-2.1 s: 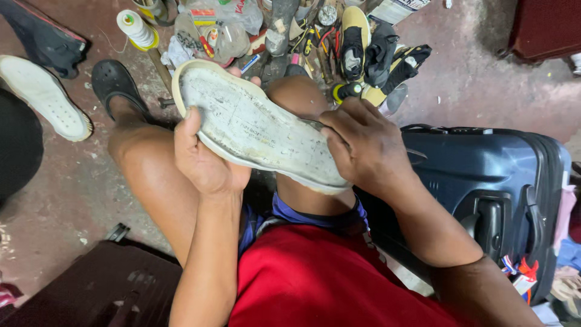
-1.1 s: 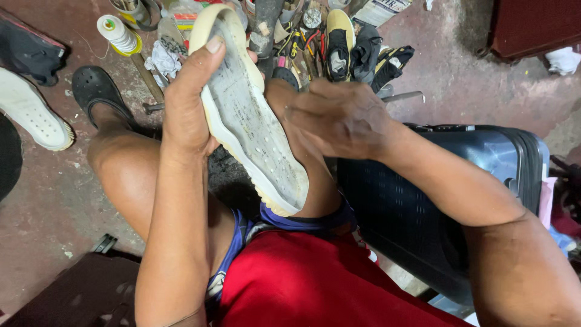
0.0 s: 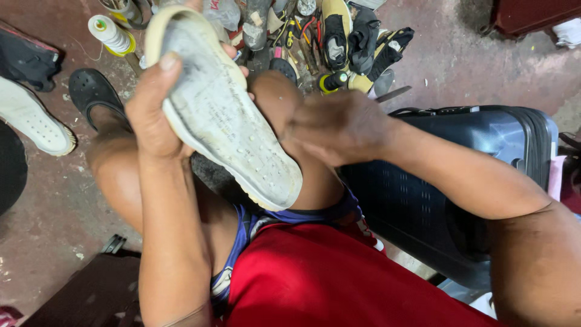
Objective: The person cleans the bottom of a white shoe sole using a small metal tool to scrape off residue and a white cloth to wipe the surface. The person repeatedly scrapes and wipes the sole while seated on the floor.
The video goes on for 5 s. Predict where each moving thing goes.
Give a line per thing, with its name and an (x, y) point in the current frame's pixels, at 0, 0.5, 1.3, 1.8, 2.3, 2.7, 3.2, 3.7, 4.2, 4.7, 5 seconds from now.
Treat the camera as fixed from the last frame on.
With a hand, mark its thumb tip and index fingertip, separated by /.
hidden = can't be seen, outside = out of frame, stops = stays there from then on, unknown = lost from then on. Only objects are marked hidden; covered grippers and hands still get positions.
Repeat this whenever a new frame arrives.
worn white shoe sole: (221, 111) (175, 114) (238, 132) (231, 137) (227, 119) stops
thin metal scraping tool: (356, 107) (368, 107) (332, 126) (322, 132) hidden hidden hidden hidden hidden hidden hidden
small white cloth: hidden hidden (318, 129) (318, 129) (315, 131) (290, 116) (286, 120) (286, 121) (287, 117) (287, 123) (285, 116)
clear glass bottle: hidden hidden (205, 92) (205, 92) (205, 92) (205, 92) (205, 92) (205, 92) (205, 92) (210, 98) (242, 111)
left hand: (168, 62)/(203, 29) (110, 86)/(152, 56) (210, 144)/(204, 116) (211, 126)/(210, 128) (278, 125)/(276, 124) (288, 114)/(291, 115) (281, 115)/(280, 113) (284, 115)/(284, 112) (270, 121)/(267, 121) (225, 108)/(196, 93) (250, 128)/(241, 107)
right hand: (299, 139)/(297, 135) (370, 43)/(363, 72) (319, 126)/(320, 133) (297, 146)/(302, 137) (306, 134)/(311, 136) (296, 120)/(292, 114) (293, 120)/(290, 114) (292, 119)/(289, 112) (290, 116)/(287, 110) (291, 115)/(288, 110) (290, 110)/(288, 105)

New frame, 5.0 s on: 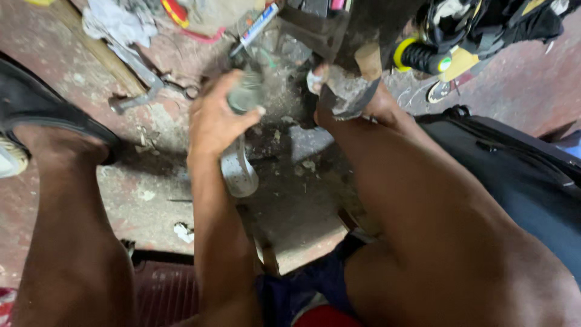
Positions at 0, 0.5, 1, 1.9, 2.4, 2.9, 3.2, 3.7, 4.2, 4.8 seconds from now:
worn white shoe sole: (236, 163) (236, 163) (236, 163) (236, 163) (236, 163) (224, 157) (224, 159) (254, 264) hidden hidden
small white cloth: (314, 82) (308, 72) (308, 78) (305, 74) (306, 72) (340, 60) (381, 75) (538, 112) (420, 304) outside
clear glass bottle: (244, 94) (286, 114) (280, 119) (241, 98) (176, 58) (140, 51) stops
left hand: (258, 114)/(241, 75) (293, 133)/(286, 94) (289, 135)/(288, 106) (253, 121)/(247, 83) (196, 76)/(154, 34) (218, 149)/(192, 155) (231, 160)/(209, 167) (248, 193)/(244, 161) unknown
right hand: (328, 88)/(323, 73) (314, 77)/(311, 71) (316, 84)/(310, 81) (317, 78)/(311, 70) (323, 82)/(318, 78) (344, 56)/(341, 58) (392, 80)/(388, 85) outside outside unknown

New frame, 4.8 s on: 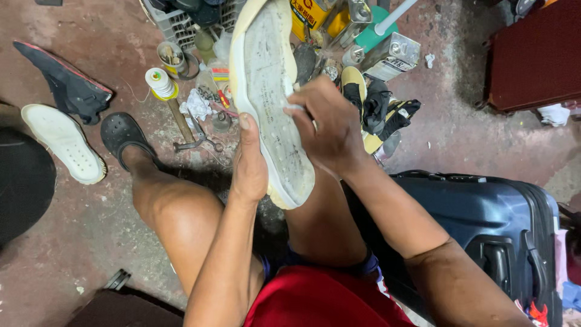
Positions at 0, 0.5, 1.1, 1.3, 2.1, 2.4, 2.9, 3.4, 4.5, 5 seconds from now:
worn white shoe sole: (271, 100) (252, 93) (269, 106) (264, 106) (263, 109) (271, 108) (269, 108) (277, 109) (262, 110) (264, 106)
small white cloth: (293, 106) (292, 119) (293, 99) (299, 134) (303, 143) (286, 85) (282, 69) (301, 120) (293, 105) (290, 87)
left hand: (238, 120)/(279, 103) (238, 115)/(269, 88) (255, 135)/(285, 104) (255, 134)/(277, 99) (236, 112)/(269, 84) (242, 117)/(283, 93) (248, 124)/(282, 96) (262, 128)/(289, 99) (248, 116)/(273, 86) (242, 112)/(278, 87)
right hand: (295, 121)/(296, 112) (288, 121)/(291, 113) (292, 107)/(294, 97) (296, 132)/(295, 122) (302, 140)/(303, 129) (292, 89)/(293, 80) (288, 76)/(291, 68) (301, 116)/(299, 104) (300, 113)/(296, 104) (288, 82)/(290, 78)

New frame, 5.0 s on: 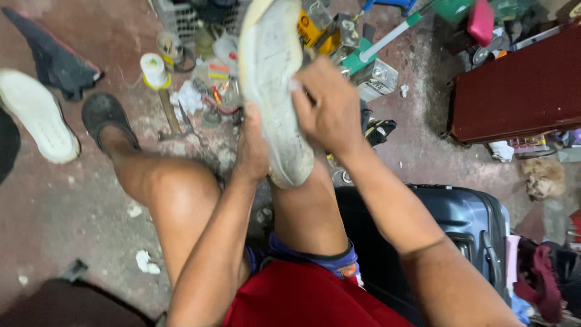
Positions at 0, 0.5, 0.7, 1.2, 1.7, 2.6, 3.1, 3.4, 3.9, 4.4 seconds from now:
worn white shoe sole: (276, 89) (279, 90) (281, 93) (284, 95) (272, 87) (282, 87) (280, 89) (283, 93) (278, 85) (286, 83)
small white cloth: (294, 84) (294, 42) (296, 75) (295, 102) (290, 129) (295, 89) (299, 62) (304, 64) (300, 44) (313, 32)
left hand: (242, 104)/(278, 87) (254, 110)/(290, 93) (255, 108)/(283, 87) (259, 108)/(281, 87) (244, 103)/(278, 86) (255, 109)/(285, 90) (259, 111)/(289, 98) (256, 109)/(286, 96) (251, 109)/(289, 95) (254, 111)/(290, 93)
right hand: (292, 80)/(295, 75) (302, 51)/(304, 42) (300, 86)/(300, 75) (301, 107)/(300, 97) (296, 130)/(295, 118) (300, 81)/(302, 70) (300, 77)/(305, 70) (297, 71)/(305, 66) (312, 56)/(316, 49) (319, 44)/(325, 34)

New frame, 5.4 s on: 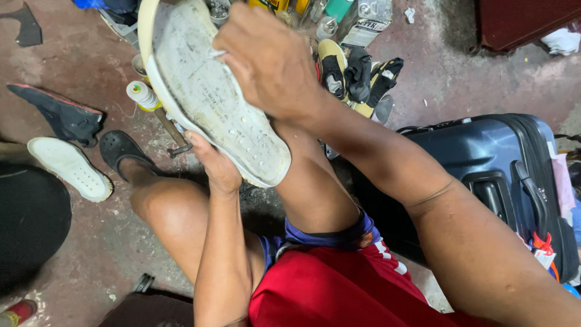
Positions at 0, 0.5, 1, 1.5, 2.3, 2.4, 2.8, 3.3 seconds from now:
worn white shoe sole: (211, 91) (213, 96) (208, 100) (213, 104) (219, 110) stops
small white cloth: (218, 52) (246, 101) (238, 98) (234, 92) (249, 109) (261, 134) (259, 133) (254, 124)
left hand: (186, 134)/(208, 95) (189, 133)/(205, 98) (181, 130)/(213, 95) (182, 121)/(216, 92) (189, 120)/(229, 86) (187, 119)/(229, 88) (188, 117)/(228, 88) (185, 114)/(228, 86)
right hand: (227, 61)/(229, 51) (252, 109)/(250, 101) (246, 110)/(243, 100) (244, 100)/(243, 94) (253, 111)/(251, 104) (255, 129)/(252, 122) (258, 132)/(257, 126) (255, 119)/(252, 116)

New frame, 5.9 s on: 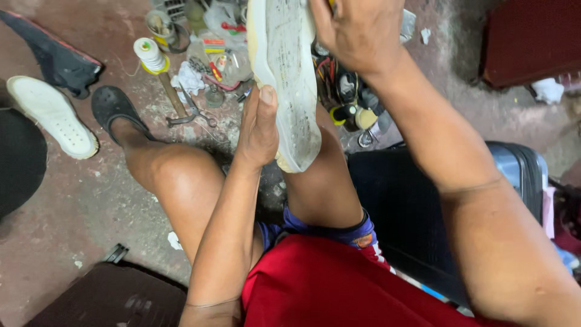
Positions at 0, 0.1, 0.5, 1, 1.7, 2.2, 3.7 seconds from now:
worn white shoe sole: (285, 74) (285, 79) (280, 76) (274, 75) (283, 71) (288, 72) (278, 63)
small white cloth: hidden hidden (297, 27) (293, 53) (298, 35) (303, 20) (312, 125)
left hand: (265, 95)/(293, 74) (263, 94)/(288, 65) (259, 92)/(279, 63) (258, 94)/(279, 66) (275, 93)/(282, 58) (275, 91)/(281, 50) (249, 84)/(286, 66)

